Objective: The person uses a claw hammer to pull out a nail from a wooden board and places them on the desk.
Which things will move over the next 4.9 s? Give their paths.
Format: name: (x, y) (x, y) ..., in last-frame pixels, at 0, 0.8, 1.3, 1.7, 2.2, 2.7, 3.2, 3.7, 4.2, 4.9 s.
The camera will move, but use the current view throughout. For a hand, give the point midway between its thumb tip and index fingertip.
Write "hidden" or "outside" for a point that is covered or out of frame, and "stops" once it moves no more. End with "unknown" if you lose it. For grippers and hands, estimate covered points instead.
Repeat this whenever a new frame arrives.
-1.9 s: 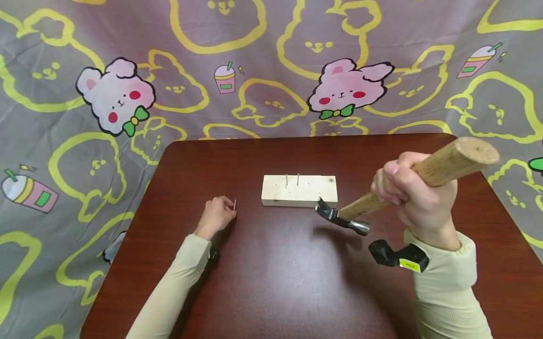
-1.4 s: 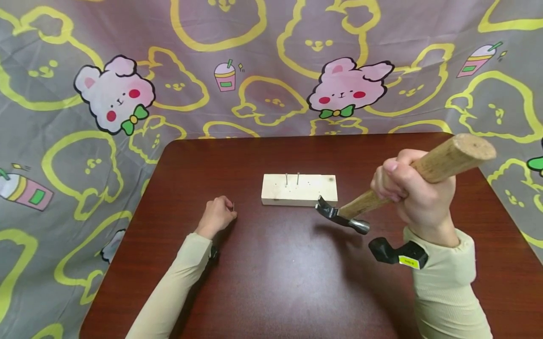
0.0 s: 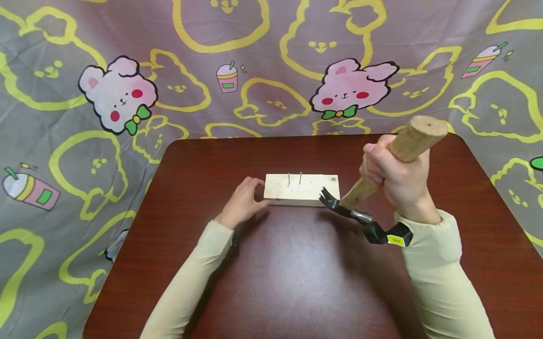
claw hammer with wooden handle: (373, 179) (341, 154) (327, 148) (318, 143) (314, 140) (320, 138) (329, 138) (333, 138) stops
left hand: (266, 194) (283, 188) stops
right hand: (373, 158) (323, 130) (310, 123) (300, 121) (297, 114) (303, 112) (319, 113) (323, 113) (327, 112) (328, 112)

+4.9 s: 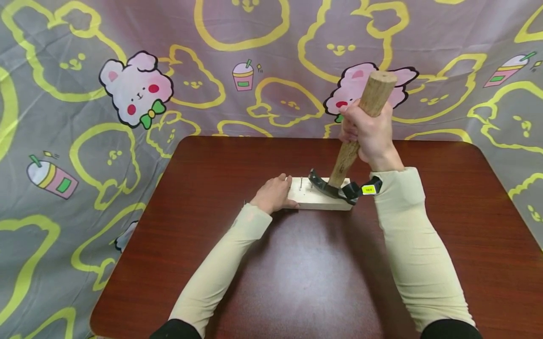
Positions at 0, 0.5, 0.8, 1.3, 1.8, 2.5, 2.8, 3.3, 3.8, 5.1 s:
claw hammer with wooden handle: (354, 141) (352, 142) (365, 142) (379, 145) (378, 146) (377, 148) (379, 150) (382, 161) (388, 174) (391, 177)
thin metal nail: (311, 177) (310, 177) (314, 176) (321, 172) (321, 173) (320, 172) (319, 174) (316, 183) (309, 198) (312, 204)
left hand: (295, 192) (295, 192) (294, 192) (294, 192) (294, 192) (294, 192) (294, 192) (300, 187) (313, 204) (314, 209)
right hand: (346, 114) (346, 114) (368, 113) (392, 118) (392, 120) (386, 122) (386, 126) (392, 138) (397, 154) (396, 161)

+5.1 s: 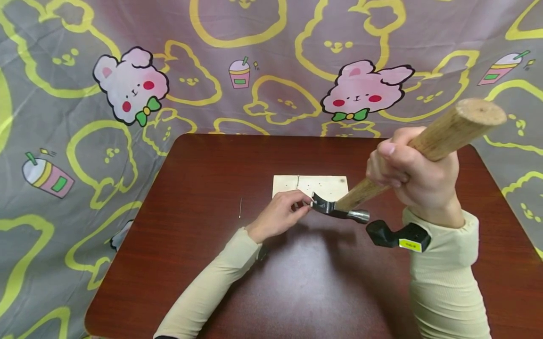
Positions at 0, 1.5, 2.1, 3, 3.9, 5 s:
claw hammer with wooden handle: (386, 177) (381, 183) (384, 183) (383, 183) (354, 170) (328, 148)
thin metal nail: (309, 202) (231, 202) (226, 209) stops
left hand: (311, 208) (232, 204) (226, 210) (227, 208) (283, 194) (295, 194)
right hand: (392, 161) (387, 164) (388, 164) (387, 164) (344, 148) (309, 126)

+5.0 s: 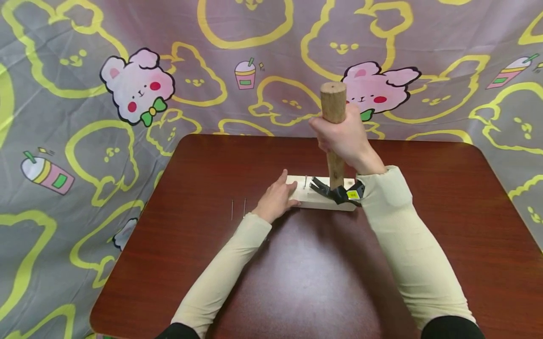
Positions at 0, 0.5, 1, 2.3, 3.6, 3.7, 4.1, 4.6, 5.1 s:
claw hammer with wooden handle: (335, 149) (323, 143) (317, 141) (318, 138) (339, 139) (339, 139) (339, 140) (338, 140) (353, 137)
right hand: (317, 127) (305, 119) (295, 116) (301, 112) (326, 110) (327, 110) (328, 111) (328, 114) (352, 110)

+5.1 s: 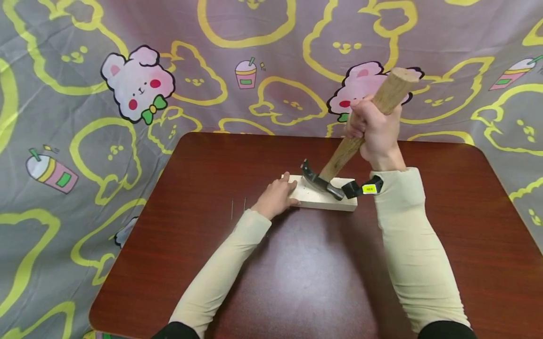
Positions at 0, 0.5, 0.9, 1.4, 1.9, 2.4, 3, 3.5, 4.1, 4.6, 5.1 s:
claw hammer with wooden handle: (355, 138) (360, 139) (360, 143) (363, 150) (370, 160) (375, 173) (377, 176) (376, 177) (372, 180) (373, 181) (379, 184)
thin metal nail: (303, 172) (304, 172) (303, 171) (304, 173) (302, 181) (300, 196) (300, 197) (301, 199) (300, 199) (301, 197) (271, 183)
left hand: (299, 193) (300, 193) (299, 193) (298, 196) (289, 190) (301, 198) (303, 203) (303, 203) (302, 203) (300, 201) (271, 189)
right hand: (354, 111) (365, 112) (365, 114) (370, 126) (380, 137) (387, 156) (388, 159) (385, 161) (380, 161) (383, 162) (385, 164)

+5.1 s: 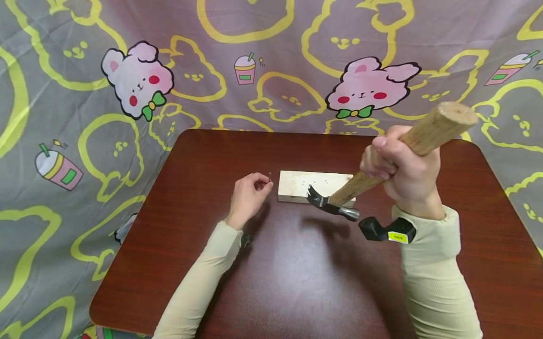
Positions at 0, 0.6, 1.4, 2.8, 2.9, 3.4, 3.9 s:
claw hammer with wooden handle: (375, 173) (377, 175) (380, 175) (382, 178) (382, 178) (389, 186) (407, 195)
thin metal nail: (270, 178) (256, 191) (257, 198) stops
left hand: (270, 184) (257, 198) (256, 205) (256, 205) (256, 205) (264, 195) (284, 191)
right hand: (381, 154) (384, 155) (386, 156) (388, 159) (388, 159) (399, 162) (415, 166)

